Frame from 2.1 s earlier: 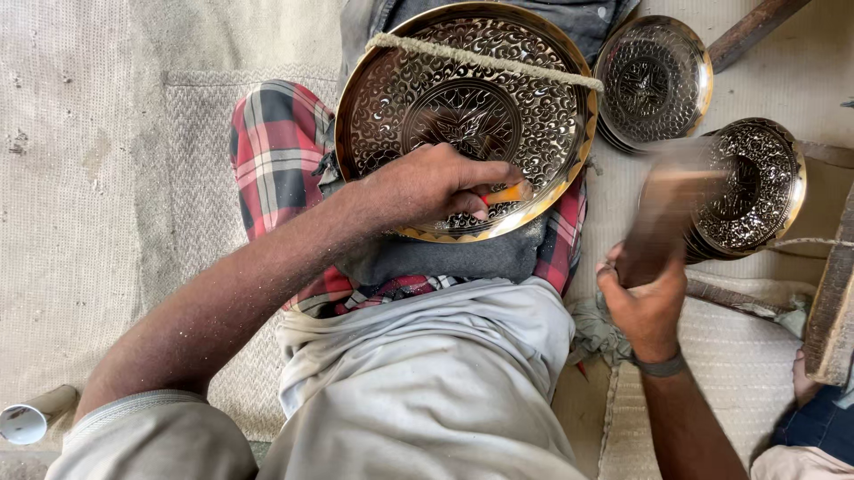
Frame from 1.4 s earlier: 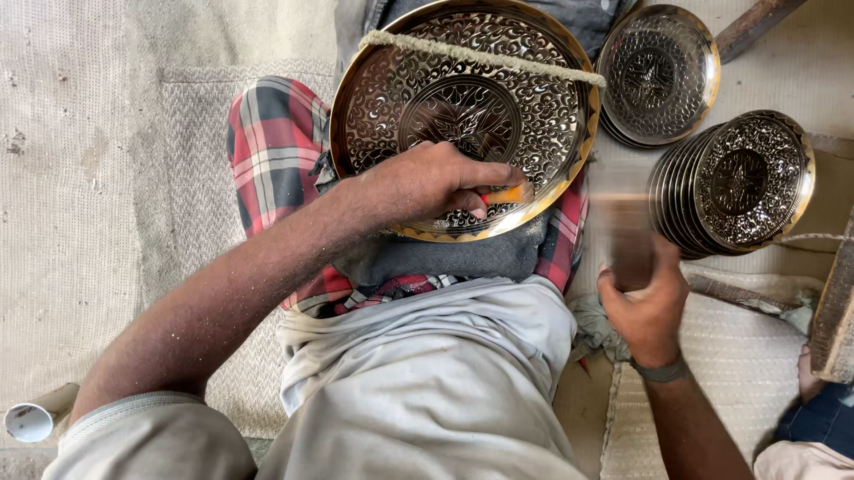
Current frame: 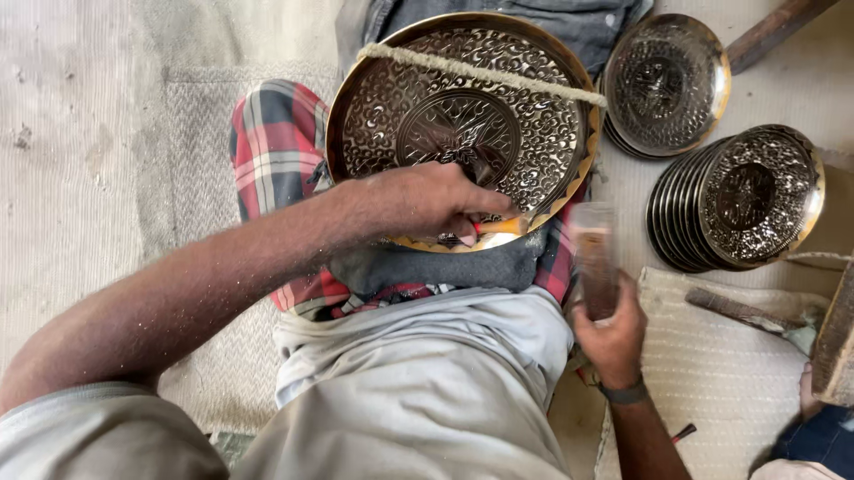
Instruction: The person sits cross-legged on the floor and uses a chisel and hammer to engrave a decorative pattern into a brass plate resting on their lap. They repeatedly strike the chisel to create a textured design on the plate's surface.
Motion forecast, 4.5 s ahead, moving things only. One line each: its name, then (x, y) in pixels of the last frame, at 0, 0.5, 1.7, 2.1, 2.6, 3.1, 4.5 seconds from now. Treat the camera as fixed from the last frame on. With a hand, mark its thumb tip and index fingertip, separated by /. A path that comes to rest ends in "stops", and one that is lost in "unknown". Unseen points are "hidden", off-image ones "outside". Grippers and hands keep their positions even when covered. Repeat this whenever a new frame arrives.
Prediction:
wooden block mallet: (596, 263) (580, 258) (642, 266) (650, 267) (688, 173) (531, 140) (535, 172)
orange-handled engraving chisel: (495, 227) (496, 227) (497, 233) (493, 232) (393, 195) stops
left hand: (479, 240)/(519, 211) (478, 240)/(517, 215) (477, 241)/(522, 222) (474, 240)/(519, 223) (410, 209)/(379, 181) (404, 205)/(374, 173) (403, 208)/(377, 169)
right hand: (581, 300)/(609, 269) (590, 294)/(616, 265) (581, 289)/(609, 265) (574, 289)/(603, 257) (543, 217)/(595, 165) (557, 152)/(479, 103) (577, 191)/(512, 119)

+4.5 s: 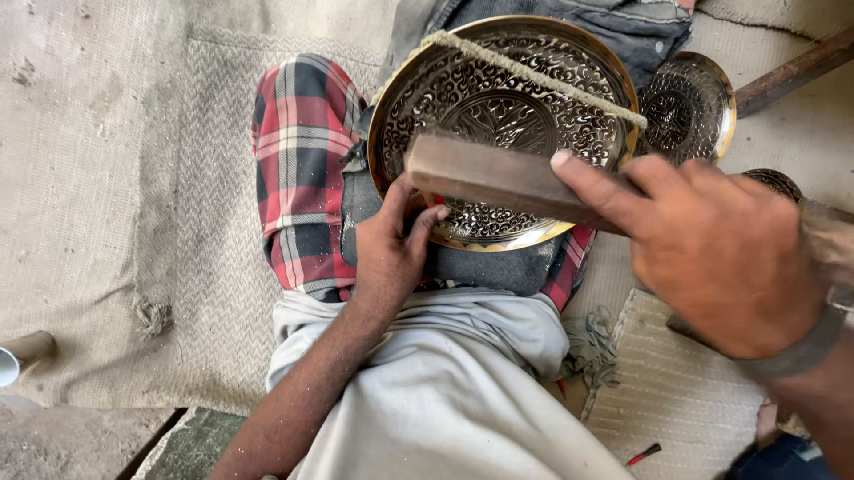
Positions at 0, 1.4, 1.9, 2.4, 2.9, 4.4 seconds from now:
wooden block mallet: (587, 195) (594, 205) (570, 216) (563, 222) (674, 208) (571, 218)
orange-handled engraving chisel: (430, 196) (478, 172) (477, 174) (476, 177) (479, 174) (475, 181)
left hand: (439, 212)/(420, 171) (470, 191)/(488, 149) (472, 197)/(490, 155) (472, 197)/(492, 157) (470, 197)/(490, 155) (468, 203)/(483, 164)
right hand: (623, 218)/(577, 142) (589, 268)/(629, 206) (586, 283)/(615, 213) (592, 281)/(638, 218) (602, 268)/(672, 222) (577, 278)/(607, 209)

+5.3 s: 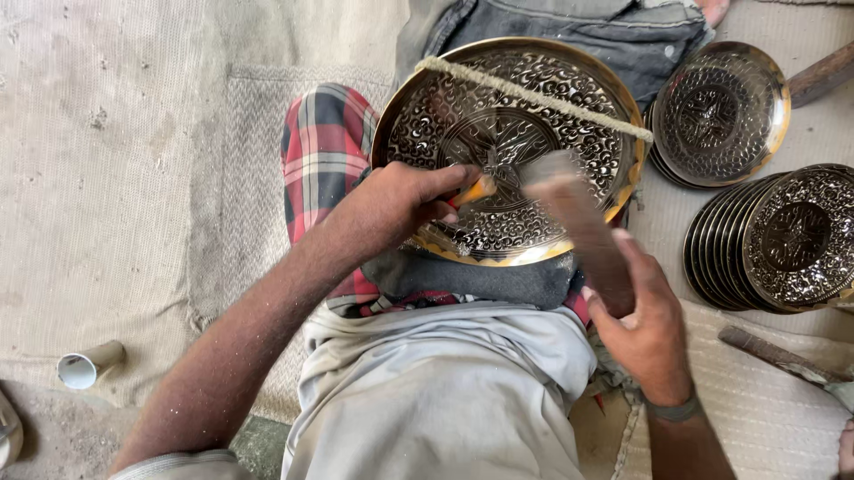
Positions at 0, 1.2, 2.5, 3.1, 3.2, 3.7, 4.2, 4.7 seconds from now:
wooden block mallet: (587, 237) (594, 211) (591, 218) (593, 191) (588, 184) (601, 201) (589, 174) (597, 212)
orange-handled engraving chisel: (468, 196) (457, 186) (462, 188) (435, 185) (440, 192) (440, 193) (442, 188) (449, 188)
left hand: (458, 212)/(479, 174) (456, 209)/(460, 164) (455, 210)/(466, 169) (445, 208)/(436, 165) (446, 212)/(432, 167) (445, 214)/(432, 169) (445, 210)/(437, 167) (449, 208)/(439, 164)
right hand: (593, 293)/(619, 228) (607, 254)/(632, 173) (614, 269)/(617, 192) (604, 263)/(631, 181) (622, 251)/(632, 167) (619, 233)/(615, 147) (614, 246)/(608, 162) (638, 263)/(614, 178)

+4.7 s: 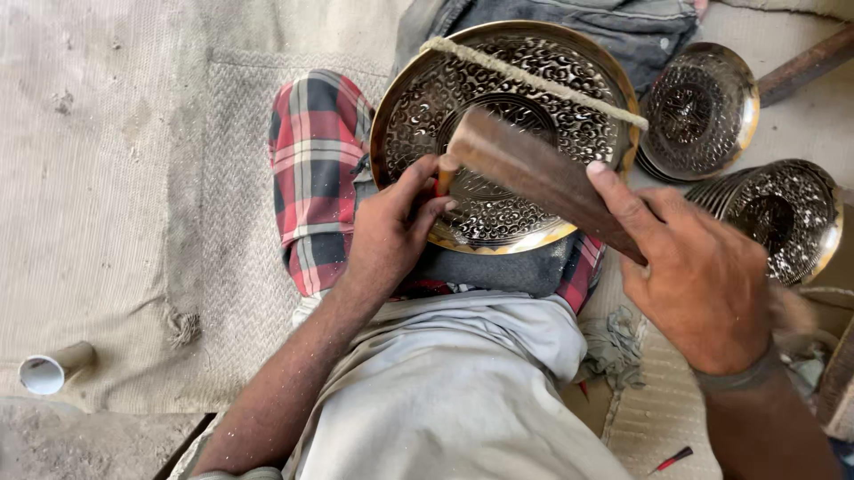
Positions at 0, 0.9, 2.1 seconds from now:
wooden block mallet: (587, 200) (599, 215) (568, 196)
orange-handled engraving chisel: (444, 180) (456, 196) (421, 190)
left hand: (445, 200)/(435, 157) (463, 209)/(457, 164) (434, 208)/(413, 173)
right hand: (624, 248)/(604, 167) (639, 255)/(646, 176) (616, 257)/(618, 182)

